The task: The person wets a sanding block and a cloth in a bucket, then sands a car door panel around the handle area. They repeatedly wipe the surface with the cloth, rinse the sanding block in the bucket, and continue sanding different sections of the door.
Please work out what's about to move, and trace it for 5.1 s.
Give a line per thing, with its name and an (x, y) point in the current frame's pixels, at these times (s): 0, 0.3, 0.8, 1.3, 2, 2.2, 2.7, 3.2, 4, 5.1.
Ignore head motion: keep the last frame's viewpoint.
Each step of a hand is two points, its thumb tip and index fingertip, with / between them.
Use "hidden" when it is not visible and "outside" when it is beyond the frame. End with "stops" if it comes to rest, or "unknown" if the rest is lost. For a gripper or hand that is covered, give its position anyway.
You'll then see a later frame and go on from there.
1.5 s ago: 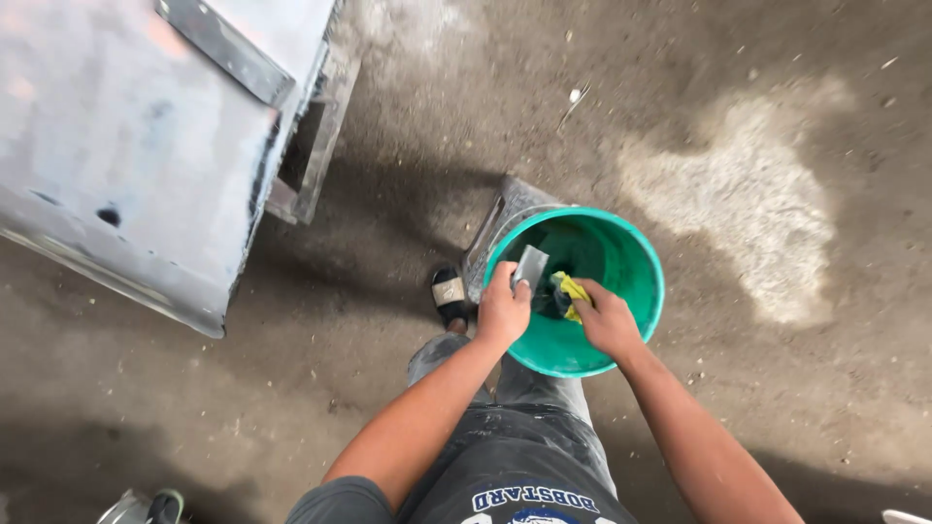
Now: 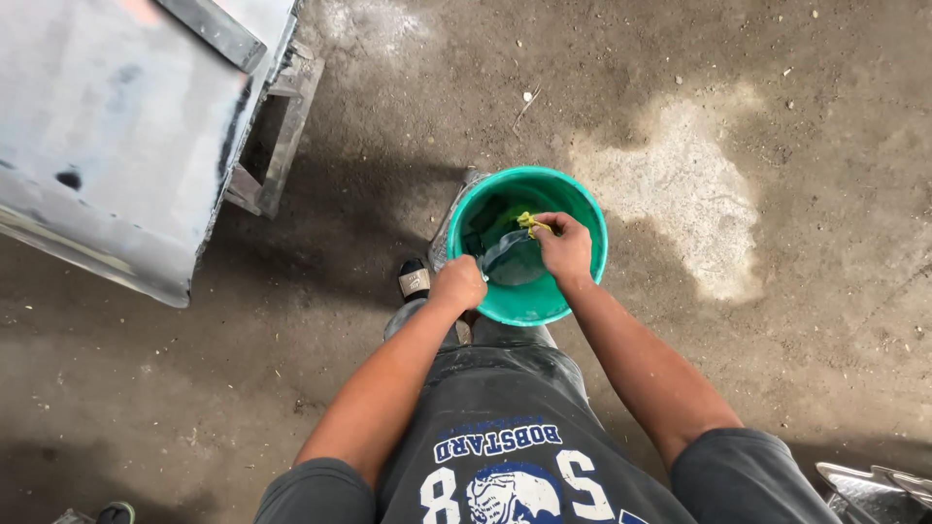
small sandpaper-wrapped sanding block: (482, 268) (481, 256) (481, 229) (497, 256) (470, 239) (494, 230) (523, 230) (306, 128) (140, 122) (123, 10)
yellow and gray cloth: (521, 236) (536, 245) (567, 241) (527, 243) (529, 255) (574, 247) (535, 237) (325, 112) (139, 57) outside
long dark sanding block: (207, 23) (207, 23) (207, 23) (207, 23) (207, 23) (207, 23) (207, 23) (207, 23) (208, 11) outside
left hand: (474, 280)/(471, 275) (472, 265)/(469, 245) (491, 247)/(491, 227) (497, 258)/(495, 243) (470, 251)/(466, 232) (505, 240)/(506, 217) (517, 246)/(518, 221) (310, 137)/(287, 107) (140, 131)/(131, 115) (126, 14)/(112, 15)
right hand: (536, 227)/(539, 220) (544, 243)/(544, 237) (630, 229)/(629, 219) (534, 220)/(549, 212) (575, 282)/(567, 254) (643, 223)/(642, 228) (546, 216)/(538, 213) (308, 103)/(307, 63) (199, 57)/(181, 0) outside

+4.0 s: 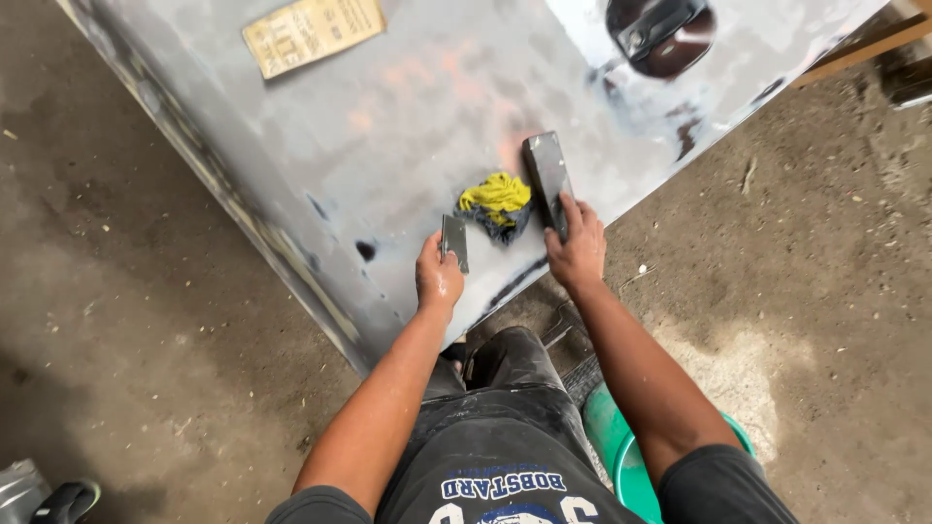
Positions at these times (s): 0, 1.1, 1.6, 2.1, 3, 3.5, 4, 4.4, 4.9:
small sandpaper-wrapped sanding block: (454, 242) (492, 154) (488, 152) (482, 181) (592, 152) (643, 123) (674, 147) (651, 151) (660, 167)
yellow and gray cloth: (497, 205) (565, 135) (550, 73) (564, 49) (698, 72) (677, 75) (683, 79) (723, 40) (726, 41)
long dark sanding block: (550, 185) outside outside outside outside outside outside hidden hidden
left hand: (454, 251)/(447, 230) (495, 161)/(478, 152) (493, 161)/(476, 150) (486, 190)/(468, 178) (631, 183)/(602, 145) (686, 132)/(646, 109) (716, 153)/(659, 133) (713, 153)/(657, 140) (724, 168)/(670, 154)
right hand: (548, 234)/(566, 194) (566, 179)/(535, 158) (531, 127)/(524, 80) (547, 78)/(544, 36) (679, 89)/(697, 56) (686, 108)/(671, 72) (694, 108)/(678, 75) (718, 60)/(721, 26) (717, 65)/(722, 27)

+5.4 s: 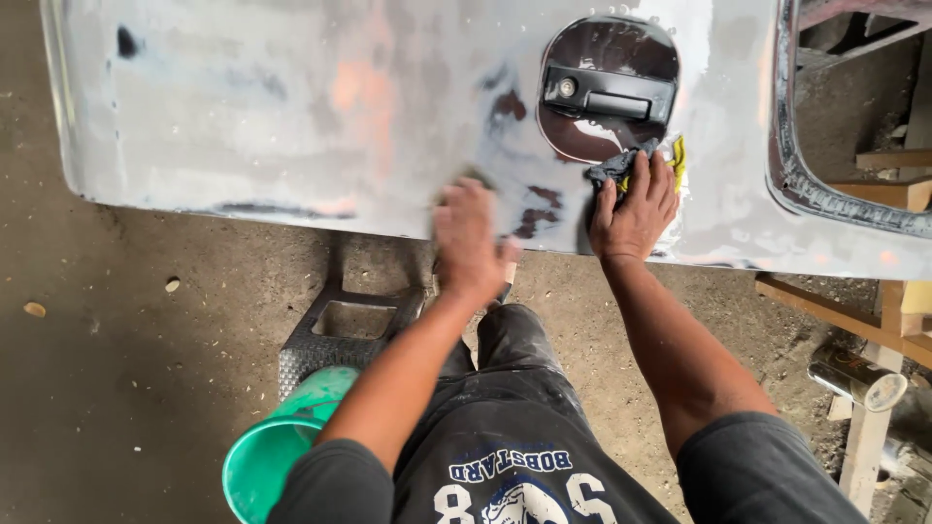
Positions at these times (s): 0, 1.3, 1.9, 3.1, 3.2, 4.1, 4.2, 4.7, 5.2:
small sandpaper-wrapped sanding block: (466, 191) (495, 127) (548, 179) (509, 123) (487, 106) (495, 126) (482, 111) (470, 133) (455, 143)
yellow and gray cloth: (636, 169) (673, 170) stops
left hand: (513, 235)/(475, 184) (555, 179)/(520, 128) (593, 235)/(568, 175) (556, 189)/(520, 119) (542, 152)/(502, 99) (547, 186)/(518, 130) (541, 155)/(497, 103) (530, 166)/(485, 118) (516, 175)/(478, 134)
right hand: (607, 182)/(641, 152) (646, 194)/(672, 159) stops

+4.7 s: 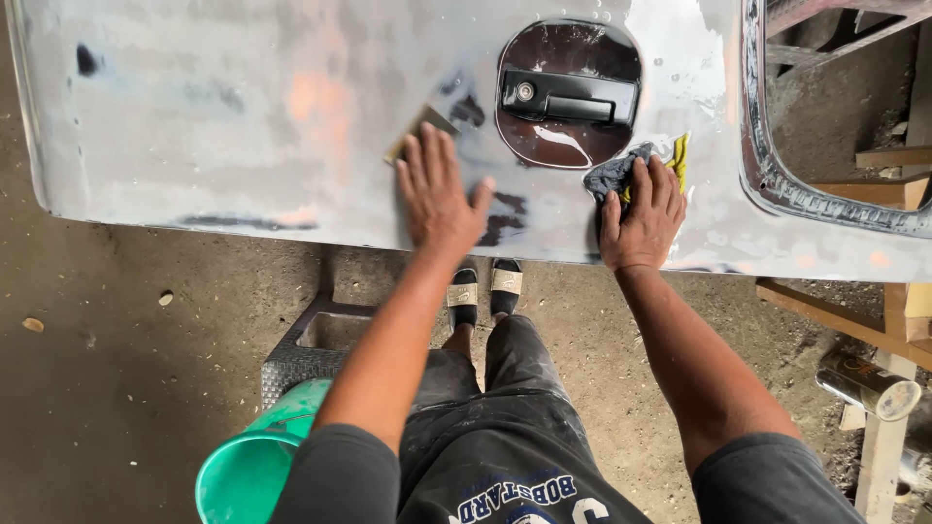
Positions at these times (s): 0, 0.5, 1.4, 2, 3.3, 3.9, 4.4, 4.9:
small sandpaper-wrapped sanding block: (421, 137) (407, 147) (532, 244) (491, 216) (567, 219) (638, 238) (609, 210) (428, 190)
yellow and gray cloth: (636, 172) (639, 172) (638, 181) (714, 193) (714, 194) (718, 192) (719, 190) (703, 184)
left hand: (485, 169)/(436, 121) (472, 179)/(431, 137) (569, 294)/(551, 240) (529, 266)/(498, 219) (612, 267)/(574, 208) (644, 280)/(629, 228) (643, 267)/(631, 210) (494, 225)/(447, 180)
right hand: (610, 196)/(639, 159) (613, 194)/(641, 159) (617, 206)/(636, 165) (689, 207)/(723, 179) (688, 208)/(721, 180) (691, 207)/(724, 178) (690, 207)/(724, 177) (668, 190)/(712, 166)

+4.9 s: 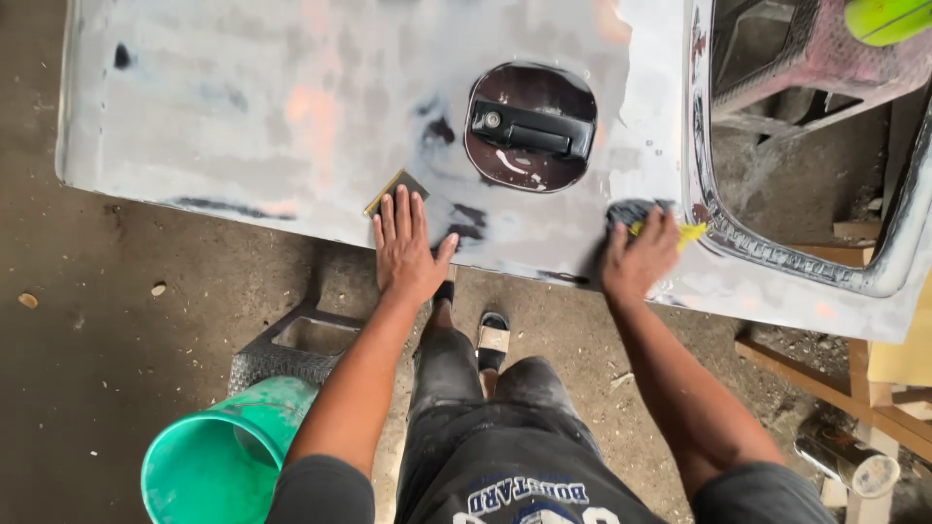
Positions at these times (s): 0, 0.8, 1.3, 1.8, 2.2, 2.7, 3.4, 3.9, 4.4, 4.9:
small sandpaper-wrapped sanding block: (396, 198) (462, 50) outside (412, 79) (495, 170) (522, 167) (499, 161) (485, 155) (422, 144) (417, 142)
yellow and gray cloth: (650, 223) (633, 106) (631, 67) (630, 70) (633, 131) (634, 173) (638, 180) (610, 208) (504, 216) (421, 227)
left hand: (454, 237)/(415, 192) (495, 108)/(483, 51) outside (445, 120)/(428, 77) (523, 206)/(513, 169) (566, 213)/(535, 157) (539, 237)/(534, 170) (501, 230)/(507, 167) (434, 214)/(437, 150) (427, 245)/(415, 220)
right hand: (619, 225)/(659, 208) (609, 115)/(640, 91) (601, 80)/(626, 52) (600, 84)/(623, 54) (600, 158)/(619, 120) (611, 204)/(623, 163) (615, 207)/(629, 164) (595, 232)/(621, 193) (494, 219)/(529, 198) (402, 179)/(402, 150)

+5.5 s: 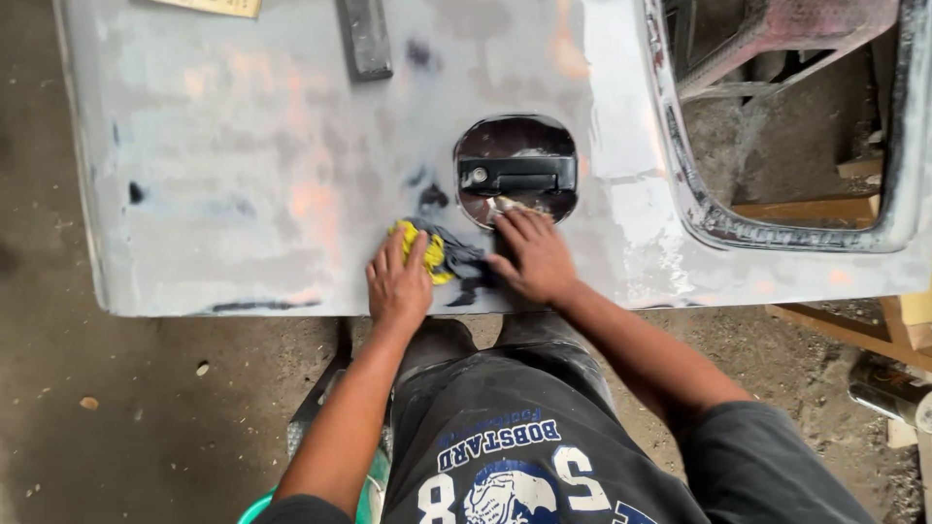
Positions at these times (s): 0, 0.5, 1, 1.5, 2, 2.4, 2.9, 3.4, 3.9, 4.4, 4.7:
small sandpaper-wrapped sanding block: (508, 214) (533, 213) (522, 211) (486, 212) (484, 205) (548, 209) (570, 208) (590, 196) (544, 122) (523, 118) (509, 115)
yellow and gray cloth: (433, 252) (415, 231) (419, 207) (423, 173) (426, 158) (427, 142) (488, 120) (488, 132) (426, 136) stops
left hand: (423, 270)/(423, 234) (450, 255)/(419, 209) (458, 225)/(429, 187) (462, 192)/(433, 152) (460, 183)/(439, 134) (459, 166)/(439, 120) (507, 150)/(506, 114) (491, 151)/(500, 135) (444, 154)/(426, 125) stops
right hand: (488, 257)/(498, 214) (485, 248)/(509, 205) (491, 250)/(506, 208) (466, 254)/(477, 214) (467, 247)/(485, 203) (546, 233)/(548, 217) (559, 225)/(574, 202) (583, 204)/(585, 192) (545, 135)/(546, 120) (519, 142)/(529, 65) (494, 136)/(525, 61)

